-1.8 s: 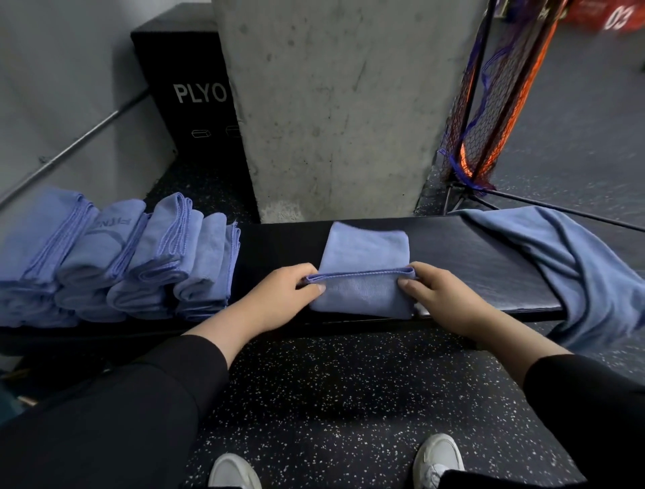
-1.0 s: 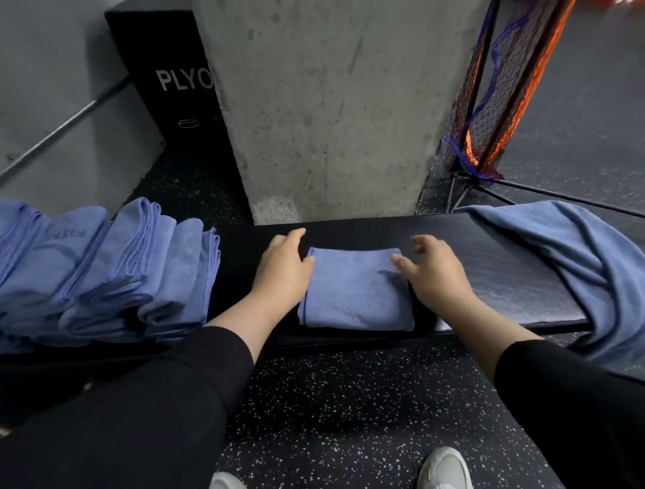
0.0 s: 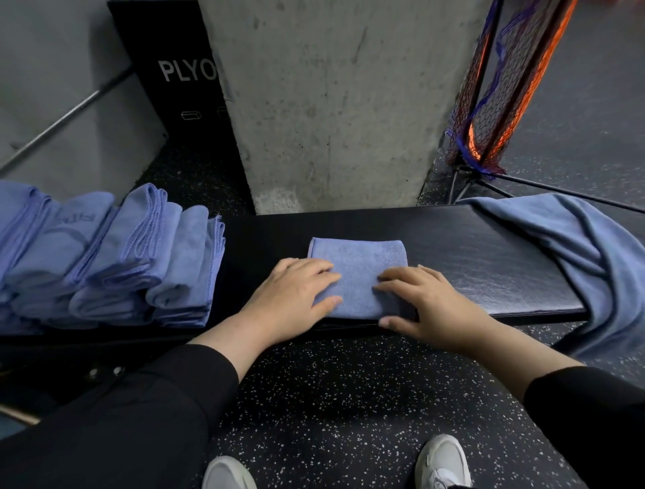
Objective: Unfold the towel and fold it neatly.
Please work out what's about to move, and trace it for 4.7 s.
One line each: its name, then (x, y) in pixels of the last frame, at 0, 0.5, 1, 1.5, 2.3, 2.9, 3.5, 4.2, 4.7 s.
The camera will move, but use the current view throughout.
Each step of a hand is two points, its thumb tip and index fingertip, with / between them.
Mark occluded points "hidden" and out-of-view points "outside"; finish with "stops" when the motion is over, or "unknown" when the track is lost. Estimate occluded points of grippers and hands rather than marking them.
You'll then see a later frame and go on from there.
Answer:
blue microfiber towel: (357, 278) (360, 272) (358, 269) (356, 266) (339, 245) (179, 221) (67, 233) stops
left hand: (340, 296)/(337, 273) (329, 293)/(328, 288) (329, 256)/(320, 253) (349, 280)/(346, 245) (318, 251)/(310, 235) (128, 241)/(119, 216) outside (211, 221)/(225, 205) (412, 271)/(406, 250)
right hand: (381, 318)/(376, 286) (395, 293)/(398, 286) (390, 259)/(396, 242) (366, 287)/(364, 245) (378, 196)/(371, 213) (217, 192)/(226, 190) (93, 179)/(109, 164) (291, 214)/(294, 200) (526, 274)/(537, 252)

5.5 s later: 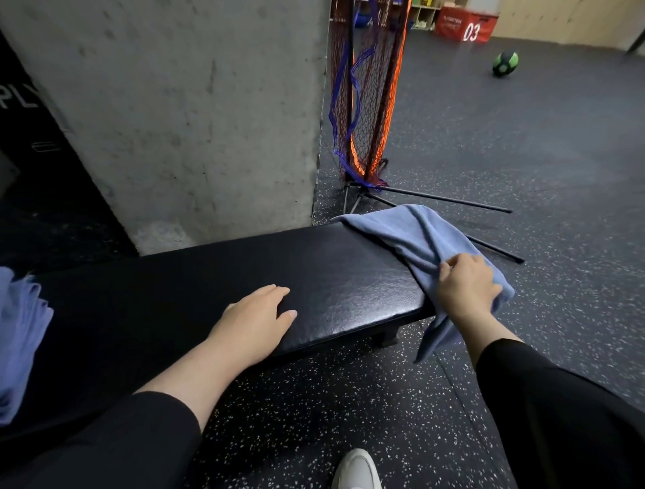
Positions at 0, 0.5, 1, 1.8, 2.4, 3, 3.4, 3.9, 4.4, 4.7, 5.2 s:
blue Yoga Fitness towel: (443, 257) (386, 270) (282, 269) (187, 303) (178, 311) (129, 311) (58, 360) outside (110, 331) (131, 151) (84, 93)
left hand: (294, 304)/(287, 281) (303, 280)/(301, 262) (276, 254)/(285, 251) (165, 271)/(159, 259) (215, 335)/(212, 332) (173, 292)/(193, 288) (111, 306)/(109, 292) (29, 304)/(13, 315) (75, 264)/(94, 260) (20, 78)/(40, 85) outside
right hand: (448, 264)/(450, 270) (410, 183)/(408, 187) (310, 187)/(306, 194) (264, 315)/(260, 297) (281, 337)/(287, 334) (229, 315)/(243, 303) (264, 276)/(274, 276) (261, 238)/(264, 260) (276, 234)/(284, 251) (248, 46)/(252, 71) outside/(271, 31)

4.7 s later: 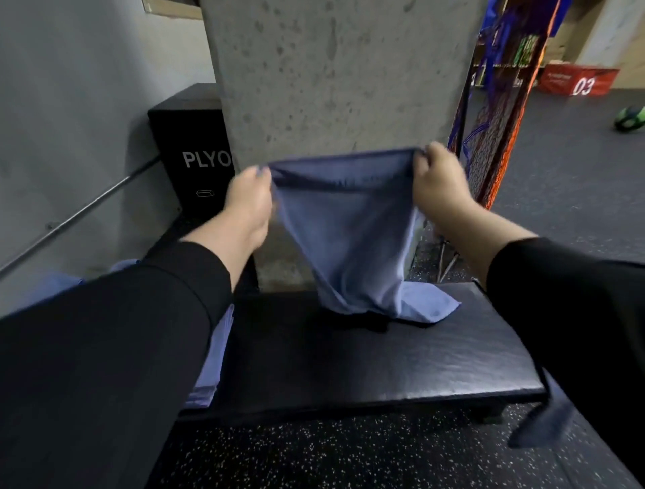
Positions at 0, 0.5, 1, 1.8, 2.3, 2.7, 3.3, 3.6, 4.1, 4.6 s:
blue Yoga Fitness towel: (353, 232) (352, 202) (349, 339) (363, 366) (366, 360) (354, 353) (362, 365) (366, 369) (357, 353) (363, 376)
left hand: (267, 174)/(280, 179) (253, 138)/(271, 140) (283, 318)/(268, 344) (296, 379)/(280, 394) (278, 312)/(283, 332) (297, 308)/(291, 324) (301, 349)/(286, 366) (297, 325)/(286, 347) (300, 320)/(291, 339) (299, 322)/(280, 340)
right hand: (420, 153)/(419, 170) (454, 127)/(449, 149) (414, 325)/(424, 343) (439, 370)/(453, 387) (442, 307)/(435, 325) (412, 305)/(418, 325) (416, 346)/(428, 366) (429, 316)/(421, 333) (400, 315)/(409, 335) (426, 315)/(428, 336)

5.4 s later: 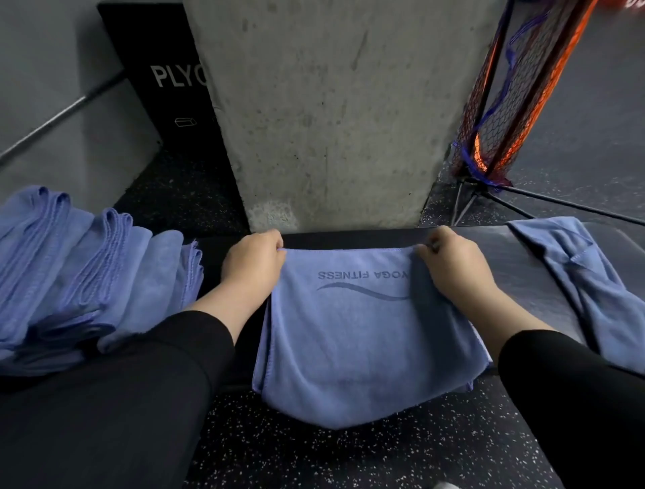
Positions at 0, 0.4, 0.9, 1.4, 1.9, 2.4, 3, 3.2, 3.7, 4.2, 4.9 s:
blue Yoga Fitness towel: (365, 333) (364, 334) (370, 329) (452, 378) outside (361, 297) (357, 298) (357, 294) (364, 297) (367, 306) (354, 305)
left hand: (278, 245)/(278, 250) (291, 257)/(292, 257) (239, 217)/(238, 240) outside (138, 279)/(136, 311) (259, 169)/(254, 143) (352, 316)/(346, 277) (365, 334)/(367, 294) (366, 333)/(367, 293) (341, 301)/(337, 282) (279, 315)/(275, 313)
right hand: (424, 244)/(434, 249) (424, 270)/(424, 261) (494, 234)/(519, 246) unknown

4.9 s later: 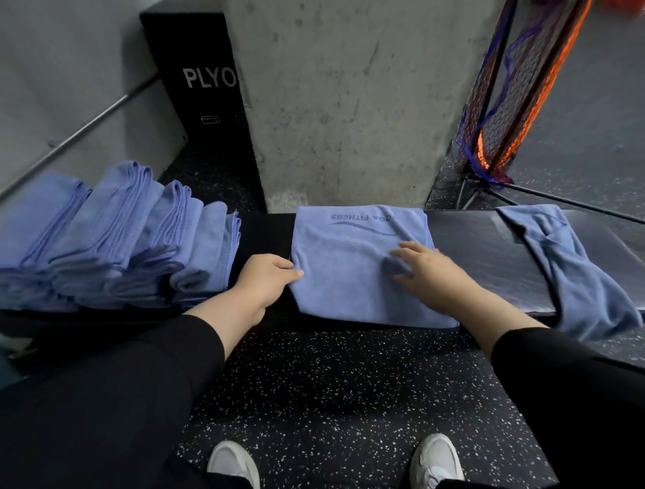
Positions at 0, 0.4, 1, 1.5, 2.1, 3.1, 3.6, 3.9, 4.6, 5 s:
blue Yoga Fitness towel: (361, 266) (362, 262) (361, 270) (369, 270) (365, 272) (362, 269) (368, 287) (368, 295) (359, 276) (354, 276)
left hand: (301, 271)/(298, 270) (307, 264)/(304, 274) (324, 275)/(326, 264) (354, 265)/(350, 240) (350, 260)/(341, 240) (295, 319)/(312, 285) (288, 312)/(270, 325) (282, 287)/(276, 302) (318, 246)/(320, 228) (336, 273)/(340, 246)
right hand: (395, 276)/(392, 255) (364, 303)/(366, 263) (410, 254)/(414, 250) (425, 244)/(429, 249) (429, 239)/(428, 232) (453, 315)/(431, 295) (471, 310)/(484, 319) (461, 279)/(467, 294) (402, 223)/(409, 212) (361, 268)/(372, 245)

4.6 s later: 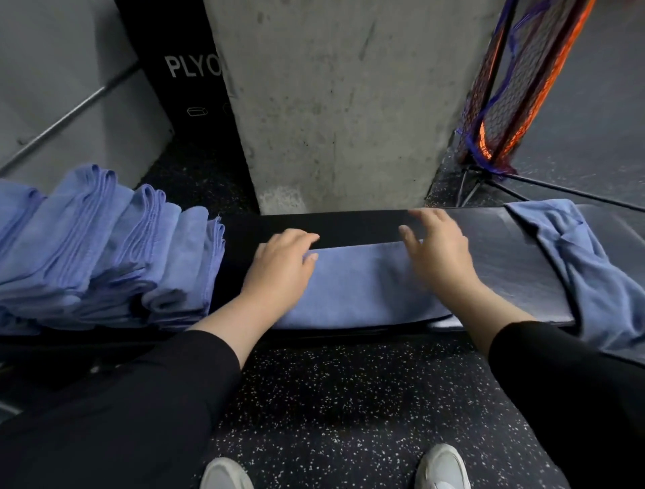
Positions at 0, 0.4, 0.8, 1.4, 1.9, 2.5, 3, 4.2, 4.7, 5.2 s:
blue Yoga Fitness towel: (358, 285) (353, 285) (350, 277) (346, 266) (345, 267) (352, 308) (352, 282) (350, 289) (354, 292) (351, 282)
left hand: (312, 253)/(314, 232) (332, 282)/(336, 252) (328, 288)/(333, 258) (320, 319)/(330, 298) (316, 332)/(317, 296) (325, 300)/(319, 315) (320, 257)/(316, 227) (332, 297)/(330, 278) (329, 303)/(315, 304) (339, 272)/(340, 258)
right hand: (405, 226)/(412, 212) (360, 277)/(371, 249) (365, 261)/(368, 245) (373, 279)/(373, 277) (369, 335)/(361, 319) (397, 294)/(410, 318) (383, 243)/(395, 263) (377, 338)/(372, 293) (378, 316)/(383, 291) (379, 279)/(366, 269)

